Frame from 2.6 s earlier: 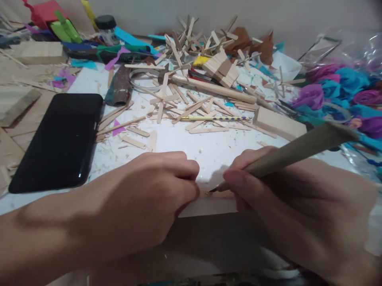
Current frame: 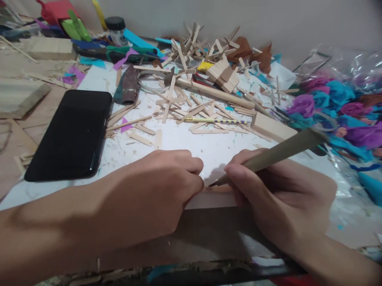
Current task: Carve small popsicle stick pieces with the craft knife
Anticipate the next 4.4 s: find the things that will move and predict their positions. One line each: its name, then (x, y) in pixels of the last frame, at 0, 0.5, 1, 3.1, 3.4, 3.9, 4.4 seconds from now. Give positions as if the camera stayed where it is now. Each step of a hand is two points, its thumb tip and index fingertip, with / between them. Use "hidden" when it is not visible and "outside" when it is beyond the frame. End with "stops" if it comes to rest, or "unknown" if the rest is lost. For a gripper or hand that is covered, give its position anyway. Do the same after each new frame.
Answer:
wooden-handled craft knife: (269, 157) (267, 160) (259, 168) (244, 161) (263, 173) (328, 164) (313, 181)
left hand: (183, 189)/(190, 206) (188, 184)/(189, 207) (184, 186)/(184, 202) (187, 187)/(182, 206) (184, 189)/(179, 207) (181, 192)/(180, 207) (171, 207)/(174, 220)
right hand: (223, 162)/(229, 179) (220, 165)/(222, 177) (210, 175)/(217, 189) (207, 167)/(218, 190) (223, 172)/(225, 188) (253, 159)/(258, 170) (240, 177)/(242, 181)

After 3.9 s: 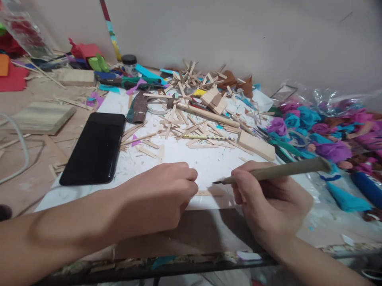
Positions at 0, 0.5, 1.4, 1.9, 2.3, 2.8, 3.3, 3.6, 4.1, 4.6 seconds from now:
wooden-handled craft knife: (272, 172) (268, 184) (246, 201) (244, 194) (232, 183) (245, 195) (268, 177) (282, 174) (250, 177) (243, 182)
left hand: (180, 197)/(178, 208) (171, 210)/(174, 220) (189, 197)/(195, 205) (188, 210)/(189, 213) (190, 209)/(187, 214) (186, 210)/(180, 214) (171, 206)/(181, 209) (172, 197)/(185, 205) (175, 202)/(177, 211) (172, 194)/(165, 213)
right hand: (231, 169)/(234, 177) (223, 183)/(225, 186) (222, 206)/(216, 191) (220, 204)/(216, 191) (204, 196)/(201, 193) (200, 200)/(199, 198) (264, 144)/(267, 199) (363, 121)/(287, 195) (264, 149)/(257, 195) (268, 154)/(247, 201)

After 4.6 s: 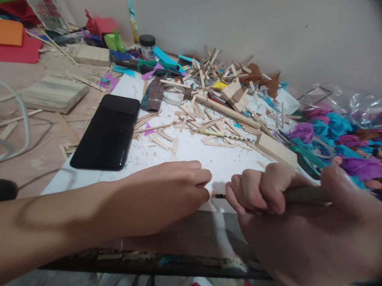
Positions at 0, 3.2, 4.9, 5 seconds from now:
wooden-handled craft knife: (289, 195) (272, 193) (296, 206) (295, 205)
small wooden-handled hammer: (223, 110) hidden (243, 146) (243, 146)
left hand: (183, 192)/(175, 211) (289, 219)/(246, 216) (196, 193)/(195, 205) unknown

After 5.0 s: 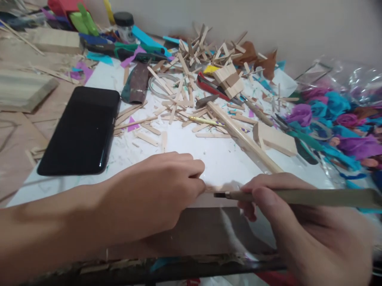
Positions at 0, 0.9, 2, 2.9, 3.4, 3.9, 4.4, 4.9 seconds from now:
wooden-handled craft knife: (295, 197) (277, 197) (270, 173) (266, 171) (279, 209) (276, 189) (288, 209) (277, 186)
right hand: (249, 183)/(243, 195) (228, 192)/(225, 193) (234, 172)/(226, 184) (245, 166)/(233, 176) (237, 193)/(231, 195) (244, 179)/(235, 184) (242, 190)/(236, 198) (253, 178)/(239, 182)

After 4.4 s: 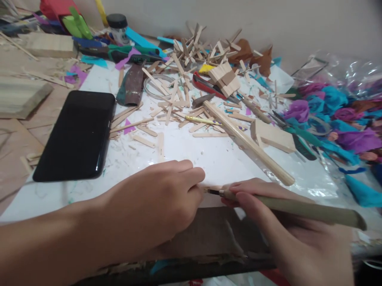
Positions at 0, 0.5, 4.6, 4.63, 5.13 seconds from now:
wooden-handled craft knife: (285, 207) (274, 184) (239, 126) (239, 125) (242, 127)
notched popsicle stick: (209, 189) (206, 191) (191, 158) stops
right hand: (239, 189)/(234, 198) (249, 177)/(236, 181) (231, 115)/(209, 130) (231, 115)/(209, 131) (241, 111)/(210, 131)

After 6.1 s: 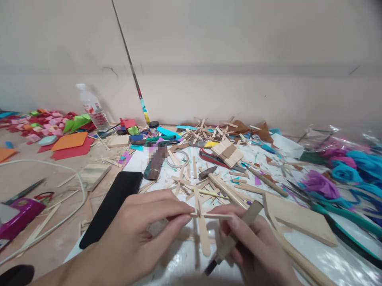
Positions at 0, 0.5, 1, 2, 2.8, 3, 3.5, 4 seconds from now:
left hand: (185, 213)/(199, 221) (188, 218)/(198, 224) (189, 219)/(202, 225) (190, 216)/(199, 225) (191, 218)/(198, 230) (190, 218)/(197, 229) (187, 221)/(198, 226) (188, 223)/(198, 224)
right hand: (227, 210)/(207, 214) (218, 214)/(211, 234) (219, 215)/(208, 233) (216, 213)/(207, 232) (217, 213)/(207, 231) (218, 216)/(207, 234) (217, 217)/(207, 230) (217, 218)/(207, 229)

